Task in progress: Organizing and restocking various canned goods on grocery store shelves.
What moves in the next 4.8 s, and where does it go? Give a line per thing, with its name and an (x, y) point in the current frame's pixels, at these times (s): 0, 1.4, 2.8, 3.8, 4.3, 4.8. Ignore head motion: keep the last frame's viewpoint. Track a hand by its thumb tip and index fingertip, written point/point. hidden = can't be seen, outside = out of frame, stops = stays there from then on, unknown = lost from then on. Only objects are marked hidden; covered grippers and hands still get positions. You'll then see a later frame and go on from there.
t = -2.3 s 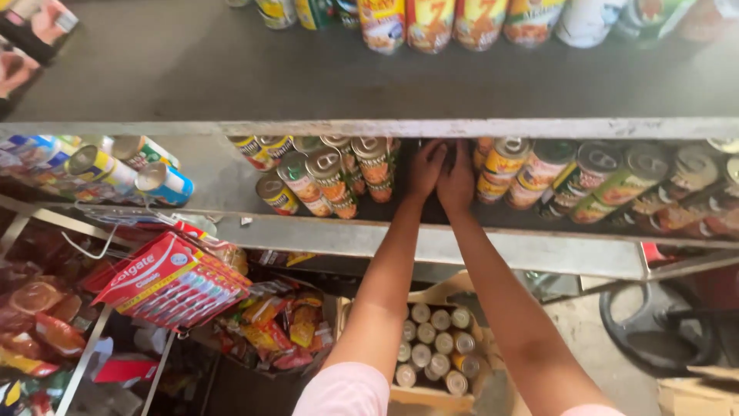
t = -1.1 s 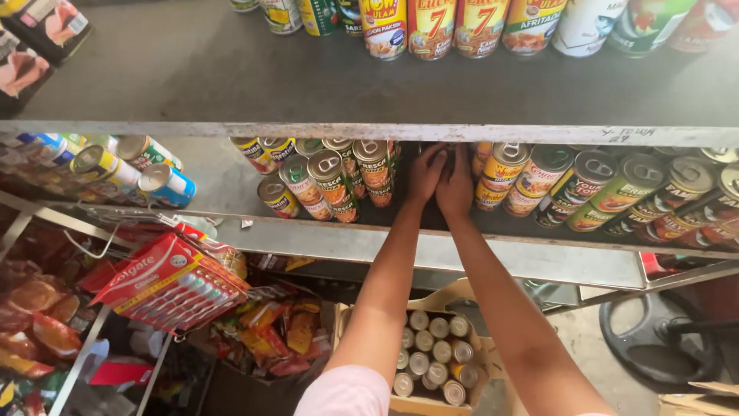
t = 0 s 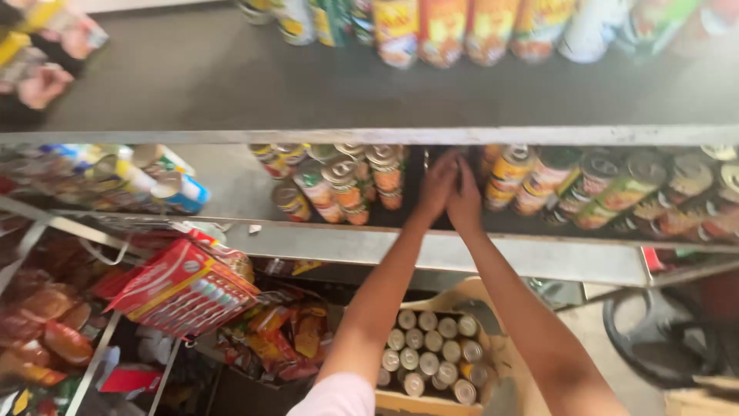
orange-yellow labeled can: hidden (452, 196) (440, 198) (440, 198) (438, 182) (420, 141)
yellow Wow Ulam can: hidden hidden outside (417, 194) (429, 154) (410, 120)
left hand: (452, 163)/(452, 151) (437, 214)/(433, 183) outside (443, 171)/(431, 139) (433, 188)/(425, 177) (431, 158)/(422, 147)
right hand: (449, 172)/(459, 150) (457, 214)/(468, 180) outside (455, 163)/(466, 131) (454, 188)/(459, 181) (439, 148)/(444, 142)

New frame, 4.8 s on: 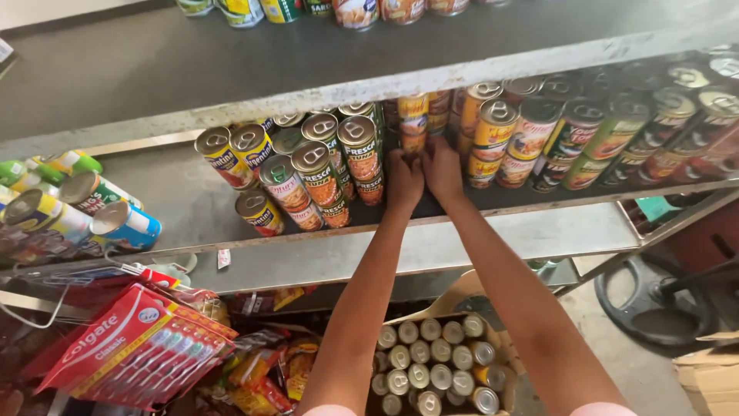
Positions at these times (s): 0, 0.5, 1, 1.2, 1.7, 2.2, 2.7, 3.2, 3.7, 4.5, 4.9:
orange-yellow labeled can: (413, 136) (405, 130) (394, 124) (394, 124) (394, 124) (394, 124) (394, 124) (394, 124) hidden hidden hidden
yellow Wow Ulam can: (412, 106) (402, 101) (391, 99) (391, 99) (391, 99) (391, 99) (391, 99) (391, 99) hidden hidden hidden
yellow and purple Wow Ulam can: (356, 12) (356, 12) (356, 12) (356, 12) outside outside (450, 131) (435, 176) (426, 174) stops
red-orange Lucky 7 can: outside outside outside outside outside outside outside outside outside outside (434, 81)
left hand: (417, 160)/(406, 151) (416, 150)/(401, 128) (409, 176)/(405, 157) (405, 185)/(410, 161) outside outside (440, 136)/(418, 84) (428, 170)/(420, 152) outside outside (424, 127)/(403, 69)
right hand: (424, 149)/(427, 142) (419, 144)/(424, 120) (416, 170)/(410, 156) (422, 184)/(407, 160) outside outside (476, 139)/(480, 91) (448, 181)/(450, 152) outside outside (447, 104)/(458, 60)

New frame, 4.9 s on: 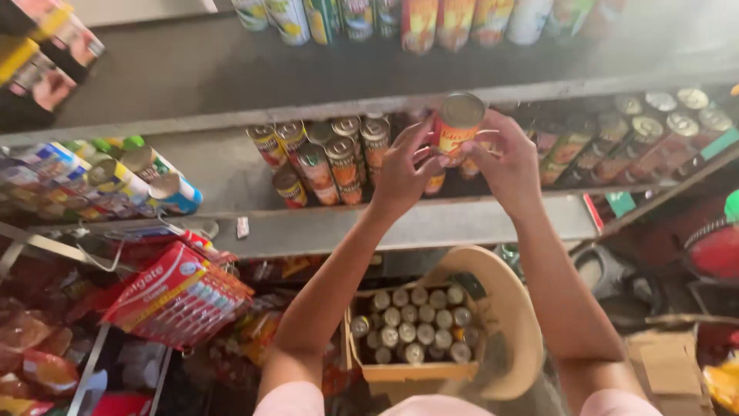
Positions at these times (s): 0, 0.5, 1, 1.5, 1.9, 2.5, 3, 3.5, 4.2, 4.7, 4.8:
red-orange Lucky 7 can: (457, 127) (432, 149) (432, 148) (426, 152) (440, 147) (408, 135) (405, 133) (401, 133) (417, 136) (430, 138) (430, 138)
left hand: (445, 155)/(433, 113) (429, 169)/(418, 141) (430, 174)/(416, 149) (424, 177)/(410, 152) (425, 163)/(415, 146) (410, 147)/(395, 134) (411, 153)/(395, 139) (412, 156)/(399, 143) (466, 106)/(464, 85) outside outside
right hand: (465, 141)/(473, 111) (438, 160)/(442, 137) (437, 171)/(441, 152) (428, 175)/(435, 154) (425, 167)/(426, 151) (413, 149)/(417, 131) (406, 145)/(414, 135) (404, 145)/(414, 133) (471, 120)/(459, 107) outside outside

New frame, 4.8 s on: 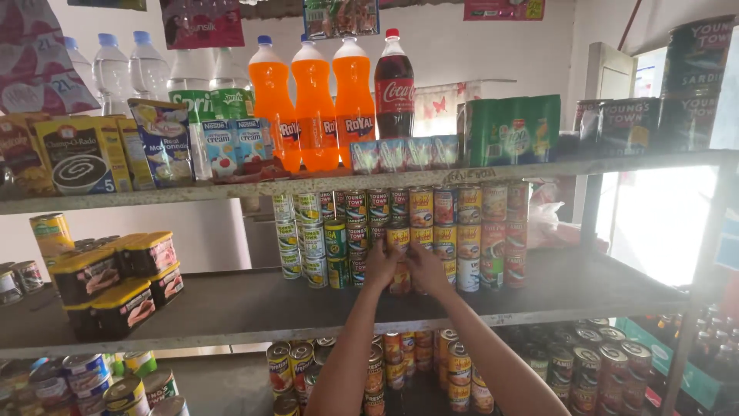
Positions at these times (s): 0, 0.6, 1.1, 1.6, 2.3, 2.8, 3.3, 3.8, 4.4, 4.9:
yellow Wow Ulam can: (398, 242) (413, 258) (418, 341) (407, 361) (409, 368) (409, 368) (409, 368) (409, 368) (412, 365) (420, 370)
red-orange Lucky 7 can: (400, 278) hidden hidden hidden (392, 260) (404, 261) (417, 354) (416, 357) (413, 344) (419, 351)
left hand: (398, 245)/(391, 239) (410, 274)/(396, 256) (417, 360)/(409, 340) (406, 370)/(393, 347) (395, 260)/(380, 248) (404, 274)/(391, 247) (415, 362)/(402, 335) (414, 370)/(402, 348) (412, 362)/(400, 348) (417, 353)/(407, 343)
right hand: (405, 259)/(407, 244) (418, 278)/(430, 265) (417, 362)/(420, 343) (417, 369)/(419, 349) (407, 260)/(407, 255) (412, 280)/(415, 253) (417, 365)/(418, 343) (420, 377)/(420, 354) (416, 368)/(424, 348) (420, 364)/(432, 342)

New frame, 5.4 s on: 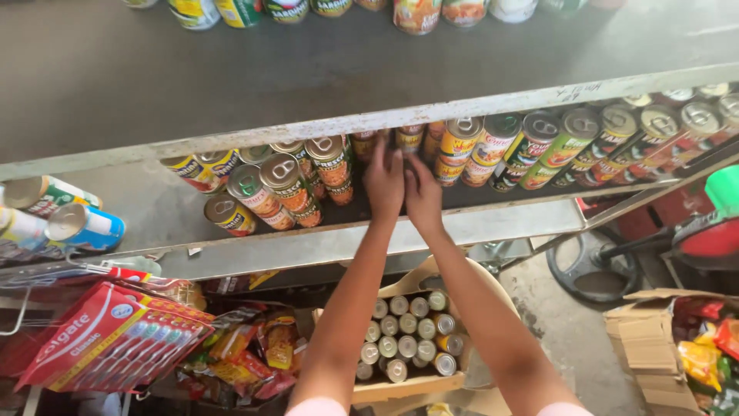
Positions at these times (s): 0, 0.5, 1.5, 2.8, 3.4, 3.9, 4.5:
yellow Wow Ulam can: outside outside outside hidden (435, 206) stops
yellow Wow Ulam can: outside outside outside hidden outside outside (433, 159)
left hand: (398, 153)/(384, 138) outside outside (411, 152)/(411, 134) outside outside (420, 160)/(406, 125)
right hand: (409, 173)/(411, 154) outside outside (425, 157)/(426, 140) outside outside (436, 161)/(444, 123)

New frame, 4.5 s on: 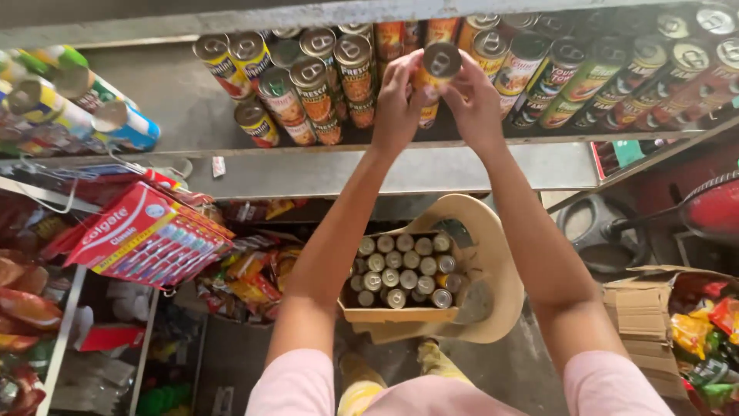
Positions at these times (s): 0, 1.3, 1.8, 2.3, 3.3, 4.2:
yellow Wow Ulam can: (427, 113) (413, 84) hidden hidden (410, 73) hidden
yellow Wow Ulam can: (436, 72) (416, 47) (444, 25) (444, 25) (444, 25) hidden
blue and red labeled can: hidden hidden hidden outside (436, 104) (452, 112)
left hand: (429, 85)/(420, 50) (406, 100)/(404, 91) (467, 54)/(464, 29) outside (432, 126)/(418, 97) outside
right hand: (442, 87)/(454, 50) (420, 113)/(421, 85) (471, 58)/(473, 39) outside (434, 127)/(441, 95) outside

